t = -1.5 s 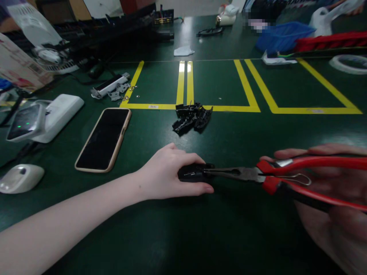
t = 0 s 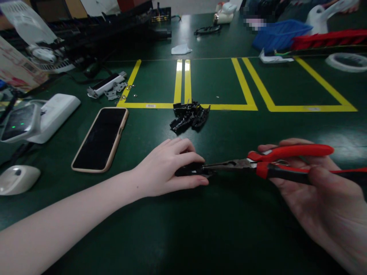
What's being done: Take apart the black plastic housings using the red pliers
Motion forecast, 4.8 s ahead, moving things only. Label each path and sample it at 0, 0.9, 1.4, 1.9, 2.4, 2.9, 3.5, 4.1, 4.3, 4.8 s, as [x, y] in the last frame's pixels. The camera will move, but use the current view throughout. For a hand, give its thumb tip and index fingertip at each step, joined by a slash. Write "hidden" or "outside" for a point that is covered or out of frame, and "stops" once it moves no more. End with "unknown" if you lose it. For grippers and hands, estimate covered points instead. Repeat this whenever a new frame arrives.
red-handled needle-nose pliers: [261, 165] [251, 179] [289, 154] [240, 148] [233, 151] [239, 154] [258, 143] [247, 152] [247, 152] [245, 156]
black plastic housing: [193, 170] [207, 174] [209, 178] [212, 180] [208, 177] [205, 180] [210, 184] [206, 166] [208, 167] [218, 168]
left hand: [207, 181]/[204, 163] [190, 167]/[207, 151] [194, 171]/[208, 160] [199, 177]/[199, 175] [199, 183]/[197, 179] [204, 193]/[206, 176] [216, 212]/[235, 166] [237, 192]/[216, 149] [242, 199]/[218, 154] [255, 205]/[222, 150]
right hand: [299, 159]/[283, 143] [282, 195]/[278, 150] [339, 162]/[336, 121] [257, 168]/[270, 125] [246, 169]/[253, 123] [238, 161]/[236, 142] [256, 144]/[249, 136] [246, 153]/[243, 149] [244, 153]/[242, 149] [242, 156]/[239, 151]

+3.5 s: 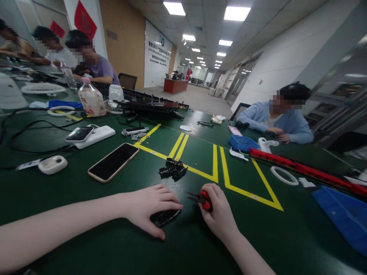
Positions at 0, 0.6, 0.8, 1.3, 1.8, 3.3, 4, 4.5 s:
red-handled needle-nose pliers: [204, 200] [197, 205] [197, 205] [195, 208] [194, 211] stops
black plastic housing: [166, 216] [168, 202] [169, 203] [174, 206] [174, 208] [172, 207] [171, 208] [171, 204]
left hand: [161, 241]/[184, 208] [178, 226]/[179, 194] [179, 230]/[179, 198] [184, 235]/[182, 197] [183, 239]/[185, 196] [174, 233]/[183, 198] [174, 233]/[183, 199] [176, 226]/[180, 195]
right hand: [203, 201]/[199, 193] [197, 205]/[195, 201] [196, 205]/[195, 201] [195, 207]/[193, 202] [194, 211]/[193, 208] stops

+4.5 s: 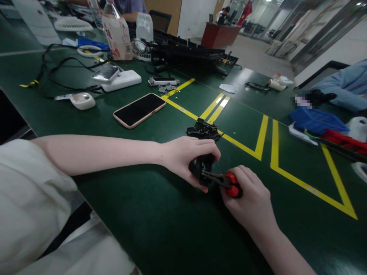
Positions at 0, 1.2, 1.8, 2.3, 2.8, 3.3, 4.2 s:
red-handled needle-nose pliers: [230, 184] [234, 179] [237, 179] [229, 181] stops
black plastic housing: [202, 168] [201, 159] [207, 155] [203, 167] [200, 168] [196, 171] [194, 171]
left hand: [205, 193]/[216, 162] [211, 180]/[210, 161] [214, 179]/[223, 137] [204, 193]/[232, 155] [204, 192]/[225, 163] [200, 200]/[199, 173] [194, 195]/[204, 171]

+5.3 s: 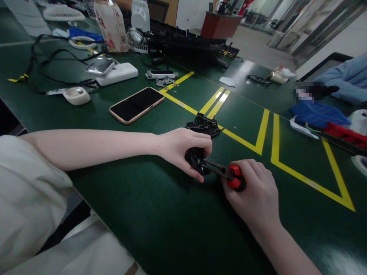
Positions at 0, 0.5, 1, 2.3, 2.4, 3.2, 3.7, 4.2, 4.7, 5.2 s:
black plastic housing: [197, 160] [196, 161] [196, 162] [200, 159] [200, 159] [199, 160] [198, 160] [199, 164] [198, 164] [200, 167]
left hand: [200, 183]/[202, 159] [200, 183]/[201, 161] [201, 186]/[198, 162] [206, 175]/[205, 157] [204, 178]/[203, 158] [203, 179]/[200, 162] [202, 180]/[202, 160] [202, 180]/[196, 164] [198, 183]/[203, 164] [200, 183]/[195, 166]
right hand: [226, 175]/[230, 169] [228, 176]/[230, 171] [229, 176]/[229, 173] [227, 174]/[231, 174] [228, 174]/[230, 174] [226, 176]/[229, 174] stops

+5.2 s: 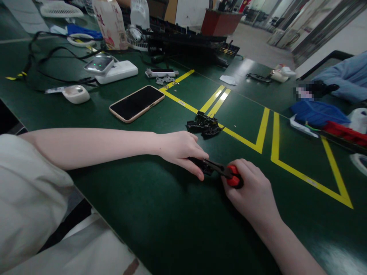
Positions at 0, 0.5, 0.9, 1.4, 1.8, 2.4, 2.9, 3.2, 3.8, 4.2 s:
black plastic housing: [201, 166] [200, 167] [199, 167] [198, 165] [198, 165] [197, 164] [197, 162] [198, 159] [201, 158] [202, 158]
left hand: [201, 181]/[195, 165] [200, 184]/[199, 165] [201, 186]/[199, 165] [199, 185]/[201, 165] [199, 184]/[202, 166] [201, 178]/[209, 166] [201, 175]/[214, 161] [200, 174]/[217, 151] [198, 171]/[224, 149] [200, 181]/[225, 154]

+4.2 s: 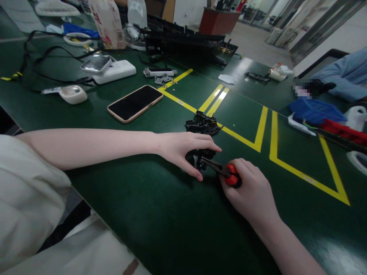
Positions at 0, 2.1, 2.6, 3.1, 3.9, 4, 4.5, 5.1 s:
red-handled needle-nose pliers: [230, 174] [224, 175] [226, 175] [225, 178] [226, 183] [226, 183] [226, 182] [230, 179]
black plastic housing: [201, 157] [194, 160] [194, 160] [194, 160] [194, 165] [194, 164] stops
right hand: [223, 175]/[227, 173] [224, 177]/[226, 174] [224, 179]/[228, 177] [223, 179]/[225, 175] [229, 182]/[227, 176] [229, 182]/[227, 176] [230, 181]/[227, 176] [226, 179]/[227, 176]

